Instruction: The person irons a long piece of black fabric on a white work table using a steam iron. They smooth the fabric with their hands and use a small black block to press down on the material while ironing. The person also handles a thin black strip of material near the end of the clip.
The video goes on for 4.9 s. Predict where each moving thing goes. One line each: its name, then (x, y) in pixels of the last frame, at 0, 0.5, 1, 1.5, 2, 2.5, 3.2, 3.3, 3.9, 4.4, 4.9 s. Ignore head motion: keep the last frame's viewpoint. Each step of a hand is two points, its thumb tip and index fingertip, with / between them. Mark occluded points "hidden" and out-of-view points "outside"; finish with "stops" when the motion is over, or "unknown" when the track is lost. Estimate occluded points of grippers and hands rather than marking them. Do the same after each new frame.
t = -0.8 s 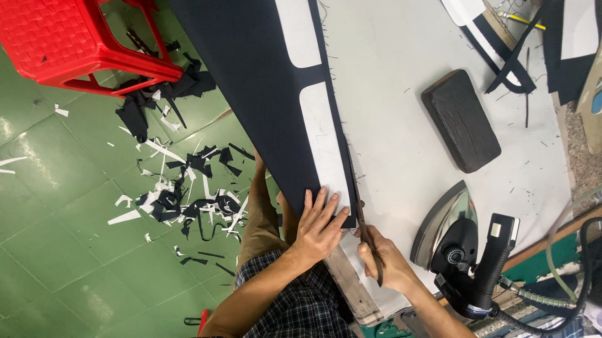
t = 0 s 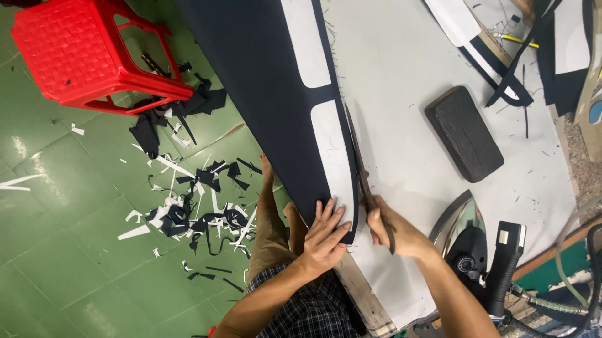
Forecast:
long black fabric with white strips: (268, 84) (265, 80) (263, 75) (262, 74) (257, 67) (253, 63) (250, 52) (249, 51) (280, 53) (278, 67) (270, 72)
large tailor's scissors: (369, 195) (361, 168) (353, 142) (342, 109) (337, 74) (329, 44) (340, 32) (373, 57) (407, 168) (462, 98) (487, 75)
black pressing block: (464, 133) (464, 133) (464, 133) (464, 133) (464, 133) (464, 133) (464, 133) (464, 133) (464, 133) (495, 125) (534, 104)
left hand: (345, 244)/(353, 225) (340, 238)/(343, 224) (339, 238)/(342, 224) (338, 231)/(341, 227) (334, 231)/(342, 226) (331, 231)/(343, 226) (340, 241)/(343, 220) (341, 226)/(341, 206) outside (306, 26)/outside outside
right hand: (370, 209)/(360, 217) (361, 181)/(352, 178) (349, 154)/(349, 168) (335, 118)/(343, 141) (332, 85)/(341, 113) (324, 51)/(335, 86) (334, 47)/(343, 78) (363, 87)/(367, 97) (369, 202)/(405, 194) (435, 132)/(457, 108) (374, 168)/(405, 148)

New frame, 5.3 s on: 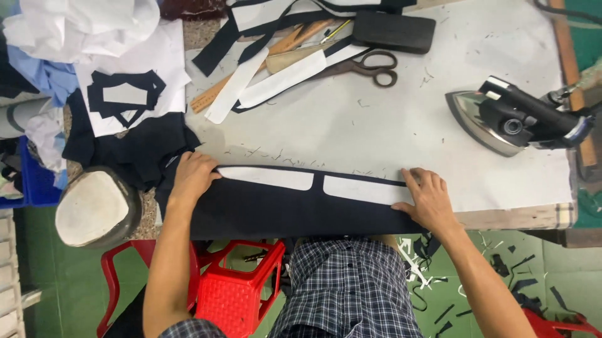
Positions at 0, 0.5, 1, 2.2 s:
long black fabric with white strips: (301, 205) (283, 222) outside (292, 144)
left hand: (220, 177)/(215, 166) (120, 205)/(117, 213) unknown
right hand: (394, 205)/(403, 169) (419, 205)/(421, 196) outside (414, 189)/(414, 183)

